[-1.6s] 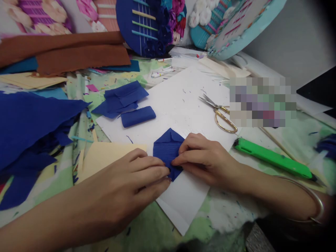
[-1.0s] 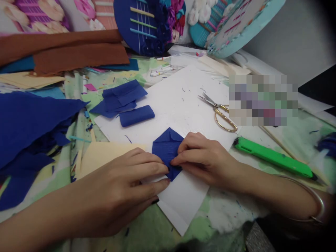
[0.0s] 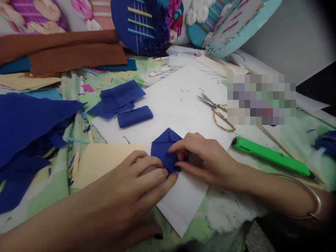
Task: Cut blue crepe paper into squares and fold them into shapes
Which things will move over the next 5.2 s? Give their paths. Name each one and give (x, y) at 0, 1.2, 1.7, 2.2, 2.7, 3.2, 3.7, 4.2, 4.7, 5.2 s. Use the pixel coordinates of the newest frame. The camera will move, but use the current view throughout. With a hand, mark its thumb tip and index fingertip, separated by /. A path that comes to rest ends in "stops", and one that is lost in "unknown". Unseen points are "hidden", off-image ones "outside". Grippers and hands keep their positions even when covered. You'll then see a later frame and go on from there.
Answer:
left hand: (160, 217)/(179, 182) (161, 221)/(178, 180) (162, 223)/(178, 182) (166, 222)/(181, 178) (164, 233)/(179, 187) (159, 239)/(176, 194) (157, 218)/(173, 181) (155, 213)/(171, 176) (146, 213)/(170, 182) (144, 206)/(166, 176)
right hand: (178, 162)/(170, 153) (179, 161)/(173, 158) (189, 164)/(174, 156) (197, 163)/(184, 170) (194, 167)/(183, 171) (194, 168)/(184, 171) (191, 186)/(177, 179) (192, 188)/(178, 181) (191, 190)/(175, 183) (190, 189)/(174, 183)

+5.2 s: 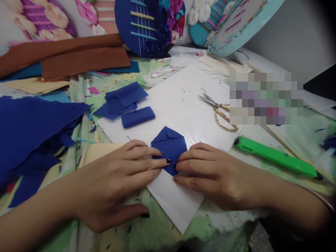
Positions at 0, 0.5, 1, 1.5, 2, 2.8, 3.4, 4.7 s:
left hand: (147, 203)/(167, 175) (143, 188)/(159, 166) (151, 208)/(175, 171) (140, 211)/(163, 169) (139, 208)/(159, 169) (153, 159)/(162, 158) (163, 155)/(166, 152) (157, 153)/(160, 155)
right hand: (191, 188)/(175, 181) (192, 185)/(175, 180) (197, 171)/(183, 172) (196, 170)/(183, 173) (196, 171)/(182, 174) (192, 161)/(182, 160) (189, 148)/(183, 153) (189, 149)/(187, 151)

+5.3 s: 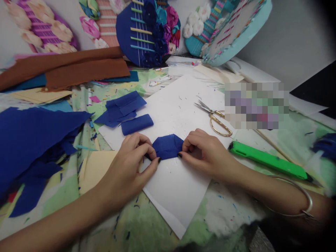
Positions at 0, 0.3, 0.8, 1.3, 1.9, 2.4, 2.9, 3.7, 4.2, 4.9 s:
folded blue crepe paper piece: (167, 147) (168, 146) (169, 146) (169, 146) (169, 147) (168, 147) (168, 147) (160, 148) (159, 134) (145, 153)
gold-handled scissors: (213, 115) (213, 115) (213, 115) (213, 115) (213, 115) (213, 115) (213, 115) (213, 115) (214, 116) (206, 114)
left hand: (155, 156)/(154, 160) (155, 156)/(161, 156) (158, 170)/(165, 164) (157, 170)/(171, 160) (154, 170)/(164, 166) (149, 170)/(159, 171) (148, 174)/(157, 172) (154, 154)/(152, 141) (160, 147)/(150, 138) (151, 160)/(153, 148)
right hand: (184, 153)/(186, 155) (184, 154)/(187, 155) (183, 158)/(177, 159) (187, 164)/(174, 159) (186, 165)/(176, 162) (187, 160)/(184, 163) (192, 157)/(190, 167) (174, 146)/(169, 138) (216, 118)/(214, 113) (200, 121)/(192, 113)

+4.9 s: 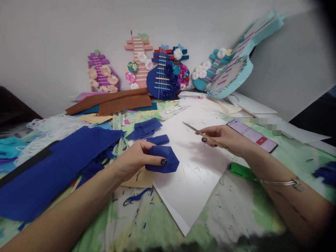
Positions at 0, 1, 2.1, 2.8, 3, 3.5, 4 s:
folded blue crepe paper piece: (163, 159) (162, 167) stops
gold-handled scissors: (206, 137) (192, 167) stops
left hand: (167, 163)/(168, 157) (172, 160)/(170, 164) stops
right hand: (202, 141)/(197, 135) (185, 184)/(187, 177) (185, 184)/(187, 180) (183, 185)/(187, 181) (183, 185)/(187, 181) (181, 180)/(187, 177) (184, 185)/(188, 177)

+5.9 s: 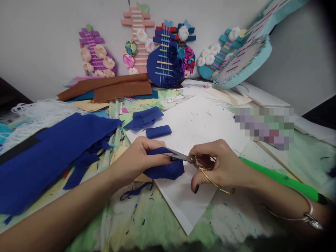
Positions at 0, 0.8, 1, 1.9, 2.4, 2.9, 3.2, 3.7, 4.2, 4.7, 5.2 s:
folded blue crepe paper piece: (165, 165) (166, 167) (166, 167) (166, 167) (166, 163) (166, 162) (165, 162) (165, 163) (166, 164) (172, 165) (176, 159)
gold-handled scissors: (196, 162) (196, 162) (196, 161) (195, 160) (200, 155) (198, 159) (198, 159) (198, 159) (206, 134) (208, 130) (208, 130)
left hand: (175, 162)/(173, 164) (175, 160)/(170, 168) (175, 159)/(171, 167) (176, 159)/(170, 168) (175, 156)/(175, 157) (172, 156)/(171, 159) (172, 156)/(170, 159) (173, 155)/(170, 161) (174, 156)/(173, 150) (180, 153)/(176, 156) (166, 134)/(172, 136)
right hand: (187, 188)/(196, 171) (186, 188)/(194, 167) (185, 186)/(194, 166) (184, 184)/(198, 169) (188, 177)/(199, 163) (189, 182)/(199, 164) (189, 183)/(200, 165) (188, 180)/(200, 164) (199, 139)/(202, 132) (189, 157)/(184, 157) (185, 163)/(189, 167)

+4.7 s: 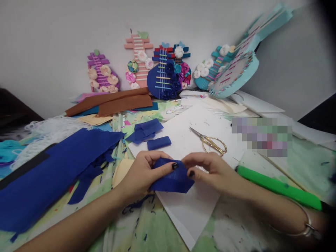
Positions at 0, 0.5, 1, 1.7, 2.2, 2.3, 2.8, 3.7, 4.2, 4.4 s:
folded blue crepe paper piece: (171, 176) (175, 170) (178, 182) (180, 166) (178, 173) (179, 180) (187, 160) (182, 167) stops
left hand: (178, 165)/(175, 167) (165, 146)/(171, 148) (178, 165)/(177, 168) (173, 159)/(174, 147) (174, 165)/(175, 148) (177, 168)/(178, 151) (178, 167)/(170, 153) (172, 178)/(178, 175) (174, 175)/(179, 175) (174, 173)/(178, 176)
right hand: (187, 168)/(183, 167) (184, 174)/(188, 178) (183, 185)/(185, 187) (191, 172)/(189, 172) (191, 166)/(182, 152) (189, 169)/(180, 161) (201, 156)/(196, 157) (197, 168)/(196, 169) (199, 169)/(196, 172) (199, 168)/(197, 171)

